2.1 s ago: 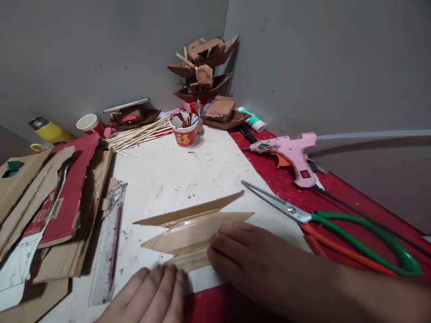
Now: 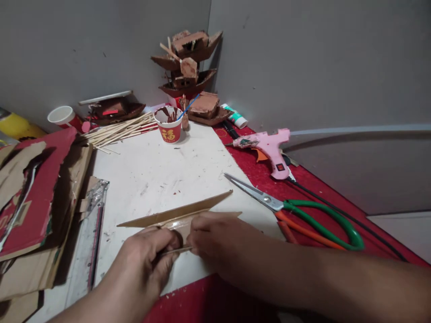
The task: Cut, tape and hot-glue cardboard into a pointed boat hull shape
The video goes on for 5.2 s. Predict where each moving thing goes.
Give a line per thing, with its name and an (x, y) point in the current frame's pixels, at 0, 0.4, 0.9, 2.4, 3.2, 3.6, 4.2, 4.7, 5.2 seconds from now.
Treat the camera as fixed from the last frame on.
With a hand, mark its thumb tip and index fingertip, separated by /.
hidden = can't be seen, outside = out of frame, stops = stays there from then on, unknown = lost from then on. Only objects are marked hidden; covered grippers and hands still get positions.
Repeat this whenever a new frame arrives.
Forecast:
three-panel cardboard boat hull: (182, 231) (182, 231) (182, 232) (179, 198) (175, 226) (182, 237) (192, 243) (204, 248) (199, 242)
left hand: (174, 252)/(177, 263) (174, 254)/(176, 267) (168, 254)/(175, 245) (134, 205)/(134, 177) (145, 159)/(166, 154) (162, 163)/(191, 163) (180, 171)/(201, 165) (218, 221)/(219, 193) (196, 210)/(201, 188)
right hand: (208, 252)/(203, 264) (201, 247)/(208, 253) (203, 245)/(211, 256) (195, 222)/(188, 202) (194, 248)/(178, 197) (203, 199)/(195, 188) (206, 205)/(204, 212) (211, 196)/(204, 200) (212, 199)/(211, 208)

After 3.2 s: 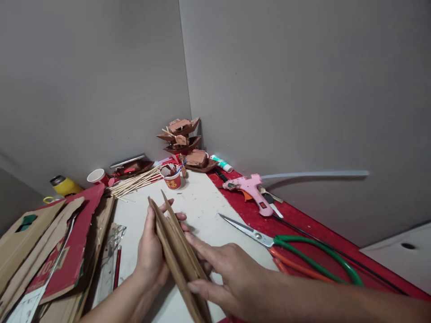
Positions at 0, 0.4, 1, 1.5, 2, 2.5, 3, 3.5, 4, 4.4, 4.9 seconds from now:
three-panel cardboard boat hull: (180, 260) (185, 270) (194, 278) (205, 283) (201, 278) (205, 291) (207, 289) (206, 288) (202, 283) (205, 281) (208, 281)
left hand: (157, 206)/(171, 201) (168, 208)/(190, 207) (180, 214)/(198, 208) (210, 254)/(211, 231) (195, 246)/(198, 227) (201, 255)/(210, 242) (203, 260)/(211, 245) (202, 256)/(209, 242) (200, 250)/(203, 234) (203, 250)/(204, 226) (191, 234)/(190, 213)
right hand: (196, 282)/(182, 235) (197, 235)/(193, 227) (203, 242)/(202, 249) (207, 234)/(203, 238) (208, 237)/(210, 246) (209, 246)/(212, 259) (210, 244)/(209, 253) (206, 242)/(200, 246) (201, 241)/(200, 245) (199, 233)/(196, 234) (200, 237)/(203, 231)

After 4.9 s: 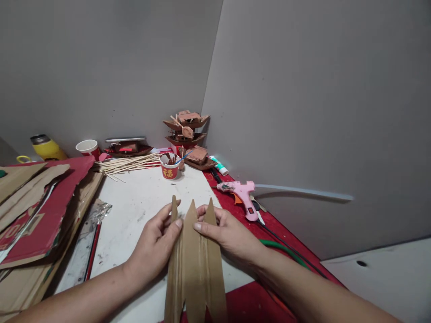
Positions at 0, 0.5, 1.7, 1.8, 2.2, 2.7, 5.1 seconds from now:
three-panel cardboard boat hull: (194, 267) (196, 271) (180, 292) (180, 293) (178, 296) stops
left hand: (186, 221)/(186, 202) (187, 227)/(189, 203) (183, 260)/(180, 273) (182, 262)/(182, 272) (176, 269)/(177, 276) (169, 273)/(170, 282) (165, 296)/(160, 261)
right hand: (193, 225)/(195, 221) (196, 227)/(193, 218) (187, 257)/(184, 252) (186, 258)/(183, 257) (189, 261)/(186, 260) (186, 264)/(185, 270) (186, 270)/(186, 271)

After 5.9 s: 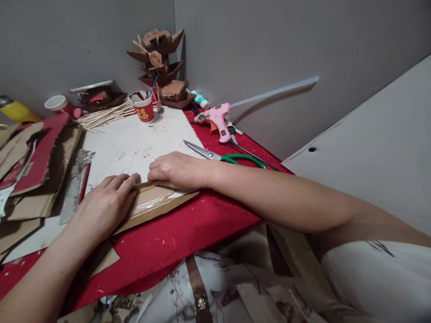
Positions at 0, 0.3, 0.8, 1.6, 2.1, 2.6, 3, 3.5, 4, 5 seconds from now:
three-panel cardboard boat hull: (148, 198) (149, 198) (145, 201) (138, 206) (139, 205) (138, 206) (138, 207) (141, 206) stops
left hand: (137, 193)/(137, 177) (136, 193)/(137, 178) (131, 193)/(136, 183) (123, 196)/(125, 198) (123, 198)/(126, 199) (124, 199)/(125, 198) (124, 198)/(125, 200) (127, 197)/(127, 197) (129, 198)/(129, 194) (129, 198)/(130, 194)
right hand: (153, 183)/(155, 186) (152, 183)/(155, 186) (150, 185)/(152, 188) (147, 187)/(149, 188) stops

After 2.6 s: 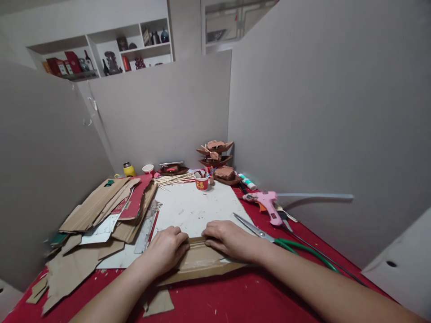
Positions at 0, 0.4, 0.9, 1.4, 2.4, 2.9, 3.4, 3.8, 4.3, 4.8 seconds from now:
right hand: (207, 242)/(208, 245) (206, 243)/(208, 245) (206, 243)/(207, 244) (206, 243)/(206, 242) (205, 243)/(205, 243) (206, 243)/(205, 242) (208, 243)/(204, 241) (205, 243)/(203, 236) (206, 242)/(203, 234) (212, 242)/(206, 238)

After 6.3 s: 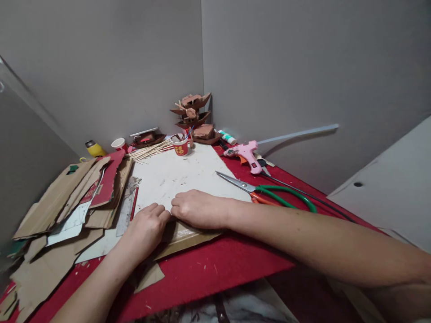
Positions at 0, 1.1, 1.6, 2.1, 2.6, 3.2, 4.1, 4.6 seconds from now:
three-panel cardboard boat hull: (178, 233) (179, 217) (182, 220) (185, 223) (185, 224) (187, 226) (182, 220) (190, 212)
left hand: (166, 218)/(169, 227) (166, 207)/(168, 200) (170, 212)/(171, 203) (172, 215)/(172, 204) (174, 216)/(173, 202) (175, 217)/(172, 197) (169, 213)/(169, 198) (127, 186)/(120, 175)
right hand: (176, 215)/(178, 220) (176, 196)/(178, 200) (176, 195)/(180, 201) (174, 199)/(176, 204) (172, 199)/(179, 203) (172, 197)/(172, 202) (177, 197)/(176, 201) (192, 200)/(195, 203)

